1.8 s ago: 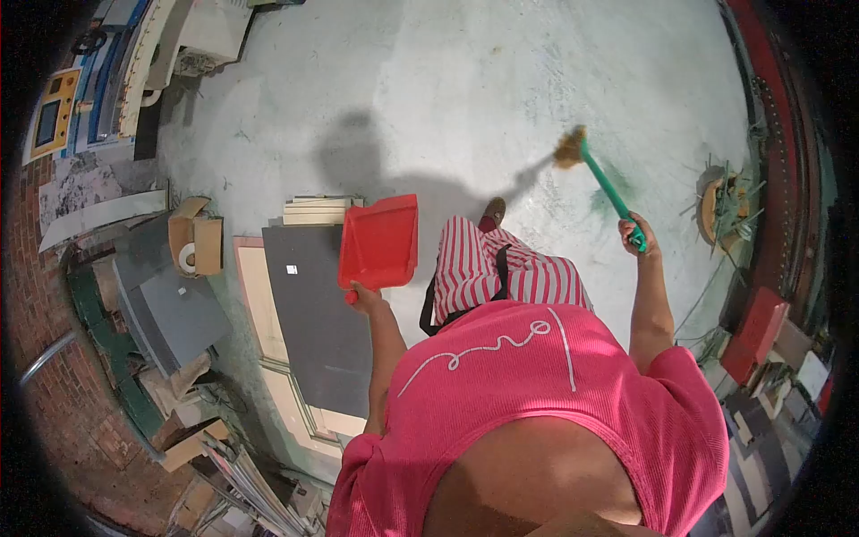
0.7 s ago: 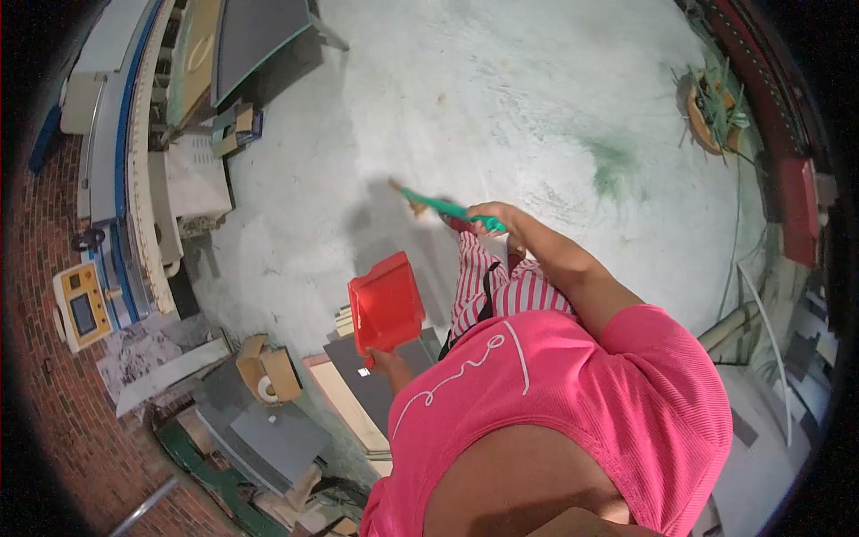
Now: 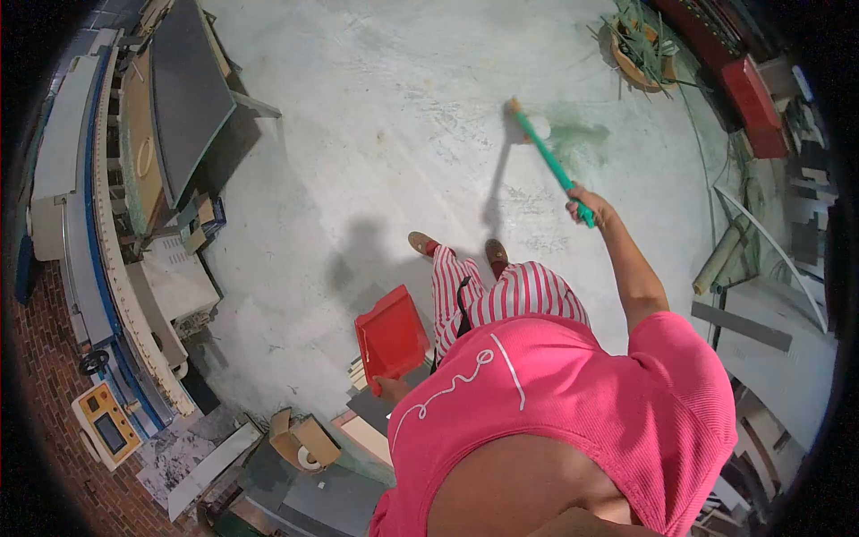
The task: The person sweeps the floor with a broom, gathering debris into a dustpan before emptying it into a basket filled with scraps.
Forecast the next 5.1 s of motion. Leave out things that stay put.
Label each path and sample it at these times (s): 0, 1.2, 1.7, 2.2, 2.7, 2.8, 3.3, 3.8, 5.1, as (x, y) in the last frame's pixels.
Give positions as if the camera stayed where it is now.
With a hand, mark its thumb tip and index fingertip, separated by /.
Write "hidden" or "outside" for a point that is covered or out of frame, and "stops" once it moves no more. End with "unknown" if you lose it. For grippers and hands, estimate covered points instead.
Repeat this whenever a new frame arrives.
green-handled broom: (548, 158) (407, 111) (355, 114) (251, 137) (400, 53) (428, 51) (380, 23) (315, 26) outside
red plastic dustpan: (392, 337) (313, 315) (289, 271) (247, 212) (258, 174) (255, 158) (258, 78) (272, 48) outside
left hand: (374, 378)/(377, 383) (298, 354)/(305, 361) (274, 302)/(280, 314) (227, 246)/(235, 256) (226, 195)/(230, 207) (226, 177)/(229, 189) (228, 88)/(230, 97) (242, 55)/(241, 63) outside
right hand: (567, 192)/(566, 186) (430, 122)/(432, 130) (376, 137)/(381, 138) (271, 133)/(277, 138) (428, 69)/(427, 77) (450, 67)/(448, 76) (381, 45)/(381, 50) (332, 34)/(333, 39) (418, 7)/(419, 13)

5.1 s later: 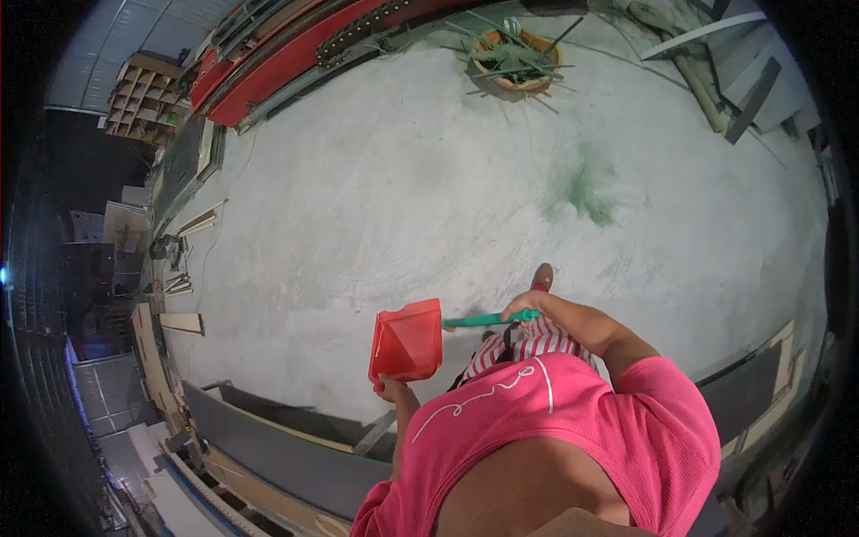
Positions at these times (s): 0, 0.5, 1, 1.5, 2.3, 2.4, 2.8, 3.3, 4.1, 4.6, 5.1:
green-handled broom: (481, 321) (552, 200) (595, 161) (488, 226) (545, 122) (539, 120) (445, 160) (419, 155) (469, 96) (368, 116) (465, 52)
red plastic dustpan: (405, 342) (429, 325) (430, 289) (401, 253) (399, 258) (391, 246) (364, 238) (368, 268) (356, 188) (342, 199) (355, 177)
left hand: (379, 374)/(379, 381) (398, 353)/(394, 359) (400, 321)/(397, 329) (370, 286)/(368, 296) (368, 283)/(368, 295) (363, 274)/(363, 287) (340, 263)/(339, 275) (345, 294)/(347, 307) (329, 209)/(328, 220) (316, 219)/(318, 231) (325, 188)/(322, 198)
right hand: (501, 320)/(508, 323) (584, 213)/(588, 220) (614, 198)/(611, 193) (525, 229)/(520, 232) (560, 142)/(564, 145) (552, 145)/(556, 146) (476, 170)/(478, 172) (447, 155)/(453, 160) (497, 109)/(499, 113) (387, 112)/(392, 115) (491, 59)/(489, 62)

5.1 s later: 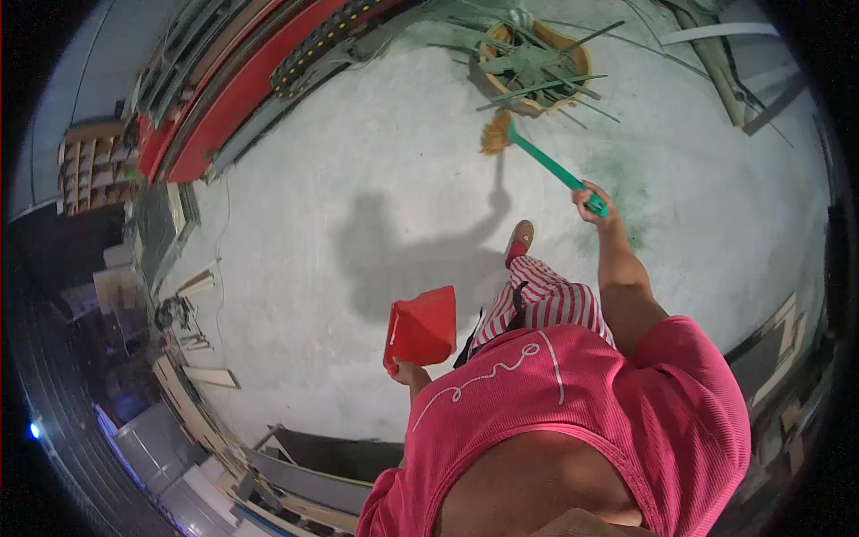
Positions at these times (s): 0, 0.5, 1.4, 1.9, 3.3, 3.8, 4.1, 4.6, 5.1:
green-handled broom: (545, 161) (635, 217) (650, 213) (646, 170) (652, 254) (608, 289) (645, 291) (668, 303) (660, 327)
red plastic dustpan: (421, 328) (419, 215) (431, 163) (421, 158) (523, 126) (532, 168) (530, 178) (519, 221) (554, 206)
left hand: (396, 355)/(394, 362) (382, 248)/(380, 254) (386, 174)/(382, 180) (378, 161)/(368, 168) (487, 107)/(476, 110) (502, 148)/(486, 149) (494, 172)/(484, 174) (489, 219)/(471, 225) (520, 204)/(509, 202)
right hand: (584, 182)/(584, 190) (649, 261)/(644, 270) (659, 267)/(653, 275) (654, 205)/(648, 209) (644, 292)/(637, 292) (618, 337)/(614, 327) (656, 333)/(653, 327) (678, 350)/(673, 340) (667, 367)/(664, 360)

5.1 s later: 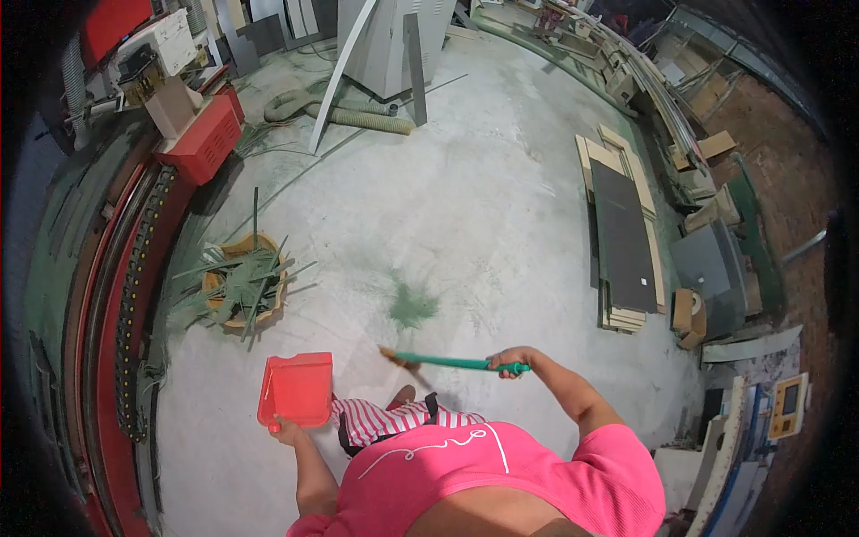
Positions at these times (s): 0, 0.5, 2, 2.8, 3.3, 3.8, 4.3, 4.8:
green-handled broom: (447, 361) (441, 365) (525, 351) (463, 350) (446, 336) (441, 337) (428, 333) (413, 353)
red plastic dustpan: (297, 389) (300, 408) (315, 376) (311, 398) (311, 388) (309, 381) (311, 399) (313, 394)
left hand: (275, 414)/(273, 417) (277, 427)/(277, 433) (283, 392)/(278, 394) (279, 415)/(275, 416) (278, 403)/(274, 405) (278, 401)/(275, 402) (279, 412)/(276, 418) (282, 408)/(277, 413)
right hand: (491, 369)/(485, 367) (490, 377)/(484, 369) (516, 365)/(518, 368) (464, 379)/(467, 372) (438, 348)/(441, 355) (444, 357)/(448, 366) (435, 341)/(439, 350) (453, 380)/(447, 370)

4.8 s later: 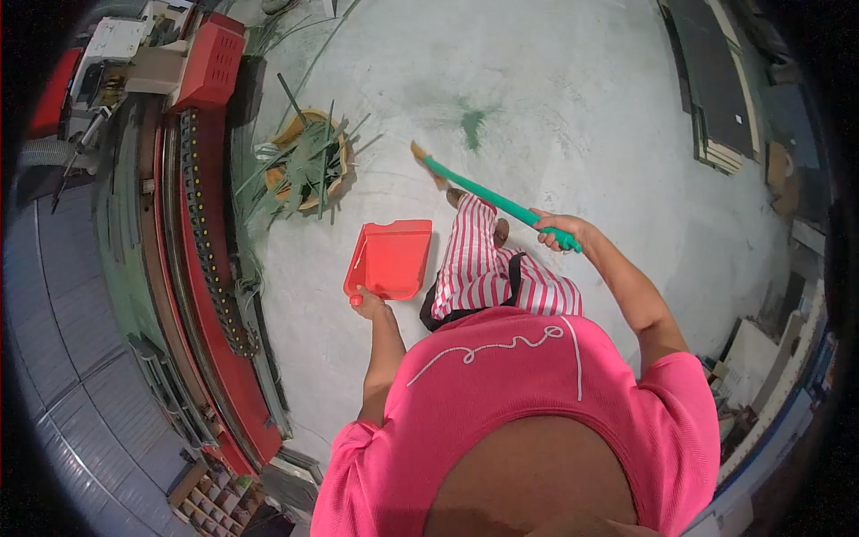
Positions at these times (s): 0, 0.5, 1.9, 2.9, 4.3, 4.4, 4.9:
green-handled broom: (487, 196) (515, 133) (524, 79) (533, 81) (526, 92) (530, 93) (529, 122)
red plastic dustpan: (389, 260) (373, 260) (424, 248) (525, 277) (504, 262) stops
left hand: (358, 286)/(356, 291) (352, 292)/(353, 299) (404, 288)/(402, 295) (527, 313)/(536, 327) (509, 301)/(511, 309) stops
right hand: (538, 225)/(530, 211) (562, 141)/(554, 135) (566, 80)/(570, 87) (586, 84)/(569, 78) (563, 101)/(546, 89) (574, 100)/(555, 89) (576, 103)/(562, 107)

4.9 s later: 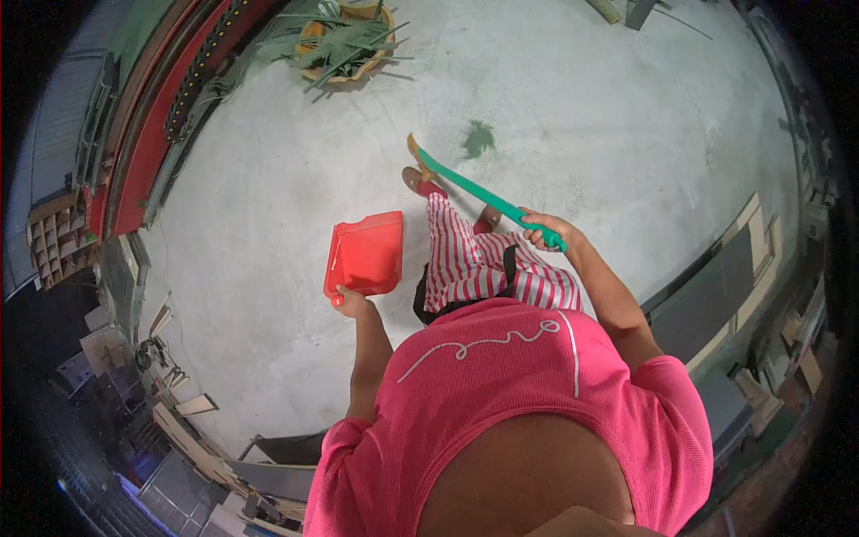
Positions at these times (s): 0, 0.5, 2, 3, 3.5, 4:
green-handled broom: (479, 192) (529, 177) (541, 147) (516, 170) (514, 182) (518, 182)
red plastic dustpan: (365, 256) (364, 258) (373, 233) (414, 141) (431, 126) (434, 127)
left hand: (338, 284)/(338, 291) (337, 289)/(337, 292) (341, 260)/(343, 266) (401, 153)/(388, 154) (429, 137)/(420, 136) (430, 140)/(421, 138)
right hand: (527, 219)/(519, 209) (569, 200)/(563, 192) (566, 197)/(564, 186) (529, 223)/(538, 223) (516, 233)/(525, 230) (518, 239)/(529, 232)

